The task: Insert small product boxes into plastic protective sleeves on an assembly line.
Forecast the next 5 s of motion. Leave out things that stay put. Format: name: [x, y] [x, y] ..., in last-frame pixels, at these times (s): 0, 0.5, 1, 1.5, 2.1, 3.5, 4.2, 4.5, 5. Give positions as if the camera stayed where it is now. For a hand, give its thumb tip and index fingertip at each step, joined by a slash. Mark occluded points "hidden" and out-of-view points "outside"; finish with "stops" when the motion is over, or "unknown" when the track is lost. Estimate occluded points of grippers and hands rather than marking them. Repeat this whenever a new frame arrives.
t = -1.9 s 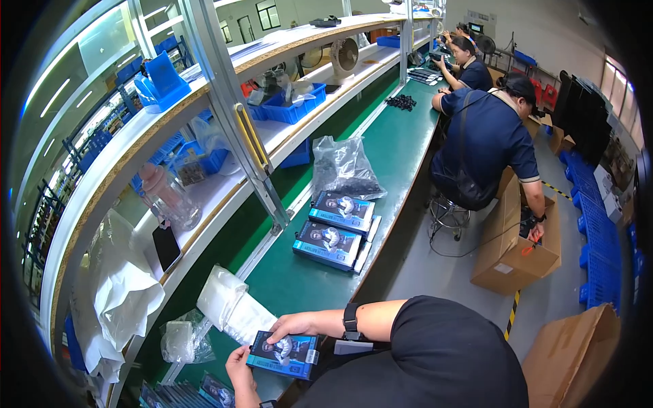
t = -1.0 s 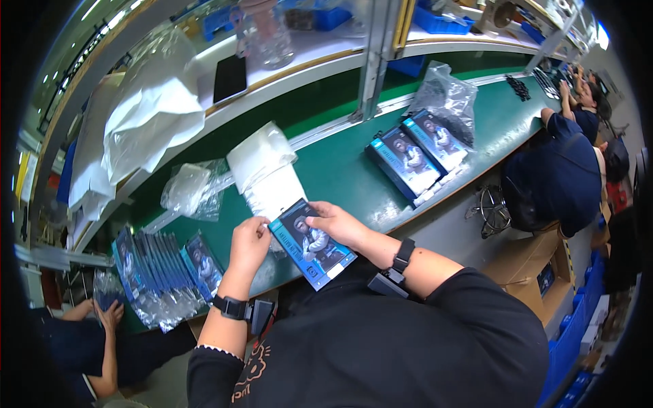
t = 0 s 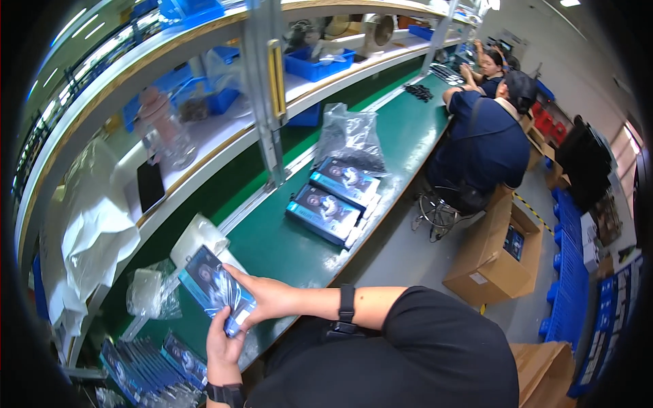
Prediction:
blue product box: [216, 290] [255, 302] [179, 351] [183, 354] [183, 354] [183, 354] hidden hidden hidden
blue product box: [346, 180] [346, 180] [340, 176] [295, 239] [254, 317] [219, 277] [174, 354] stops
blue product box: [324, 211] [324, 211] [324, 211] [324, 211] [324, 211] [324, 211] [324, 211] [317, 212] [290, 272]
clear plastic sleeve: [216, 290] [254, 307] [181, 354] [183, 354] [183, 354] [183, 354] hidden hidden hidden
clear plastic sleeve: hidden hidden [235, 290] [233, 285] [226, 280] [222, 282] [178, 358] stops
left hand: [220, 306]/[231, 297] [211, 328]/[225, 318] [201, 362]/[182, 354] [235, 321]/[238, 314] [218, 313]/[218, 309] [224, 319]/[235, 308] [187, 365]/[167, 351] [205, 355]/[186, 341] [235, 315]/[235, 307]
right hand: [250, 324]/[226, 267] [235, 343]/[220, 336] [327, 187]/[346, 156] [286, 214]/[282, 238] [247, 307]/[238, 308] [242, 306]/[222, 270] [277, 235]/[277, 220] [309, 233]/[319, 198] [277, 264]/[286, 256]

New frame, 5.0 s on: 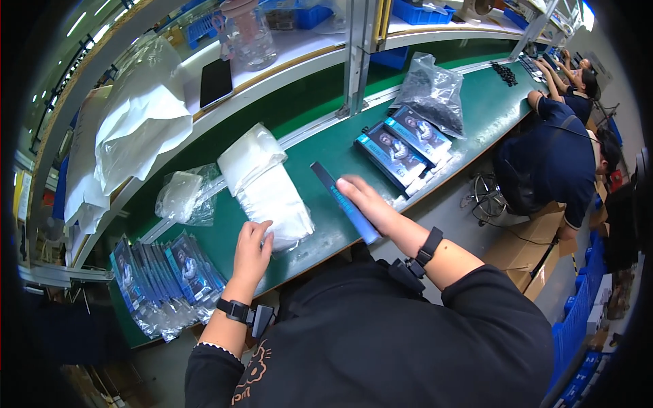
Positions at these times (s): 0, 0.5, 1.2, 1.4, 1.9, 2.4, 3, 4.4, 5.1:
blue product box: [345, 202] [296, 264] [305, 237] [305, 243] [306, 241] [294, 240] [257, 197] [185, 266] [184, 270]
blue product box: [419, 133] [419, 133] [419, 133] [419, 133] [419, 133] [419, 133] [419, 133] [411, 134] [360, 202]
clear plastic sleeve: [276, 207] [272, 204] [268, 202] [269, 199] [269, 198] [278, 204] [258, 201] [187, 270] [186, 274]
left hand: [269, 237]/[271, 228] [265, 238]/[266, 231] [255, 236]/[255, 226] [258, 232]/[259, 223] [258, 233]/[261, 219] [256, 224]/[264, 219] [252, 228]/[265, 222] [197, 283]/[181, 270] [271, 239]/[272, 230]
right hand: [334, 190]/[342, 186] [295, 246]/[283, 232] [305, 219]/[300, 197] [303, 226]/[292, 212] [303, 227]/[296, 206] [291, 221]/[306, 224] [279, 236]/[280, 176] [390, 152]/[407, 128] [353, 172]/[333, 197]

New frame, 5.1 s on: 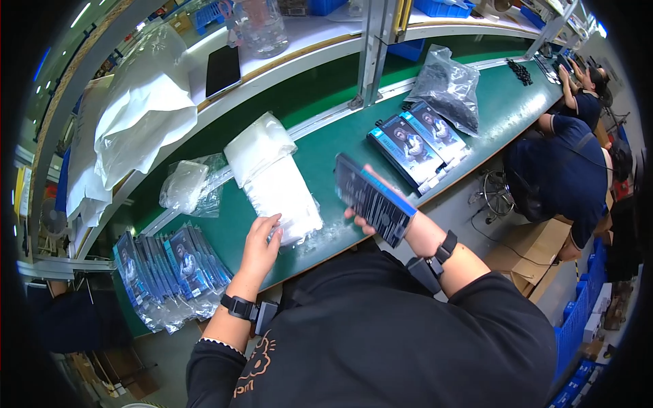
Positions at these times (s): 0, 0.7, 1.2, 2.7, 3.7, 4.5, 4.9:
blue product box: [373, 200] [324, 253] [311, 243] [261, 218] [181, 265] stops
blue product box: [407, 149] [407, 149] [407, 149] [407, 149] [365, 189] [319, 255] [320, 240]
clear plastic sleeve: [283, 200] [281, 194] [277, 193] [259, 223] [183, 270] stops
left hand: [279, 232]/[281, 223] [270, 230]/[273, 224] [262, 231]/[268, 218] [245, 251]/[246, 236] [283, 241]/[286, 234] [270, 230]/[272, 225] [268, 235]/[273, 224]
right hand: [368, 168]/[346, 192] [318, 233]/[308, 221] [309, 223]/[305, 199] [278, 283]/[253, 260] [358, 177]/[367, 169] [313, 236]/[301, 227] [315, 222]/[305, 206]

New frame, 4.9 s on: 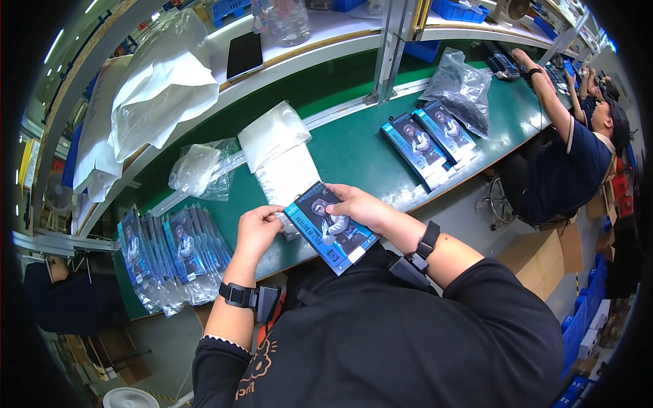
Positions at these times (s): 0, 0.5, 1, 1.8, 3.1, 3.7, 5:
blue product box: [330, 227] [326, 228] [326, 221] [366, 185] [282, 222] [191, 246] [182, 248]
blue product box: [446, 130] [446, 130] [446, 130] [446, 130] [446, 130] [431, 129] [331, 240]
clear plastic sleeve: [289, 184] [290, 180] [292, 185] [356, 189] [279, 228] [193, 250] [184, 252]
left hand: [277, 221]/[282, 210] [287, 225]/[296, 206] [286, 214]/[285, 204] [302, 202]/[338, 215] [252, 256]/[260, 219] [200, 257]/[181, 242] [280, 216]/[283, 212]
right hand: [326, 210]/[316, 194] [323, 211]/[325, 198] [325, 204]/[332, 203] [328, 174]/[319, 174] [312, 176]/[307, 174] [415, 147]/[439, 127] [325, 218]/[313, 207]

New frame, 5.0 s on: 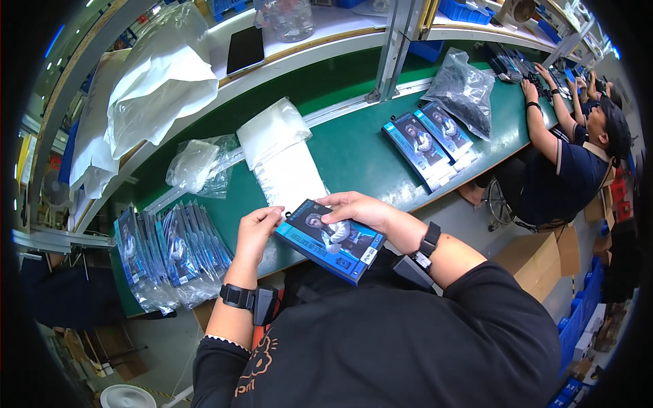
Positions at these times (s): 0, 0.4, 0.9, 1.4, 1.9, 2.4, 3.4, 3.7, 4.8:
blue product box: [331, 240] [331, 228] [317, 224] [293, 153] [311, 170] [264, 165] [279, 199] [171, 223] [171, 246]
blue product box: [417, 146] [417, 146] [417, 146] [417, 146] [417, 146] [417, 146] [417, 146] [413, 140] [350, 220]
clear plastic sleeve: [290, 180] [288, 176] [295, 188] [304, 166] [309, 189] [266, 179] [276, 205] [171, 227] [174, 251]
left hand: [278, 214]/[282, 210] [281, 220]/[286, 202] [283, 192]/[296, 192] [309, 203]/[334, 199] [278, 201]/[295, 196] [244, 204]/[264, 179] [244, 241]/[257, 202] [185, 259]/[167, 232] [282, 215]/[285, 208]
right hand: [324, 217]/[312, 207] [327, 205]/[323, 189] [320, 203]/[327, 208] [333, 194]/[321, 153] [292, 204]/[279, 201] [295, 251]/[297, 257] [322, 149]/[308, 147] [391, 132]/[397, 129] [364, 202]/[348, 191]

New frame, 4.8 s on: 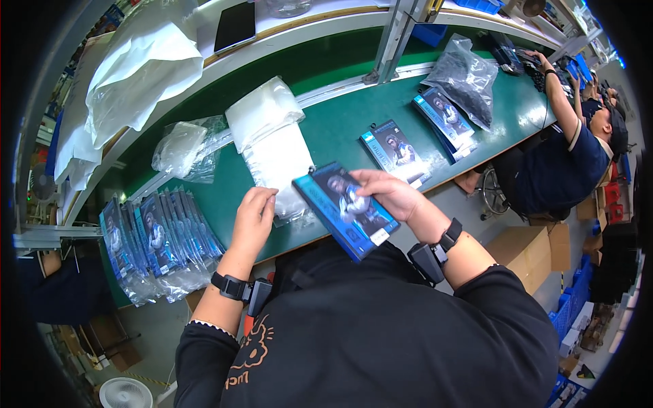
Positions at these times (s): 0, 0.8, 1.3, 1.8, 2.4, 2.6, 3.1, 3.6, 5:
blue product box: [345, 210] [326, 239] [322, 231] [302, 221] [317, 204] [313, 204] [304, 206] [310, 198] [299, 200]
clear plastic sleeve: [281, 171] [284, 169] [283, 166] [276, 156] [279, 164] [279, 162] [278, 161] [279, 159] [285, 160]
left hand: [273, 201]/[276, 193] [278, 202]/[280, 195] [267, 195]/[270, 193] [264, 195]/[269, 189] [273, 188]/[273, 184] [273, 185]/[270, 183] [273, 189]/[272, 187] [275, 187]/[274, 184] [273, 180]/[276, 165]
right hand: [360, 190]/[342, 178] [333, 218]/[308, 211] [320, 207]/[306, 197] [304, 199]/[290, 196] [323, 187]/[311, 174] [318, 186]/[312, 175] [308, 185]/[311, 188] [318, 178]/[314, 174] [320, 242]/[306, 180]

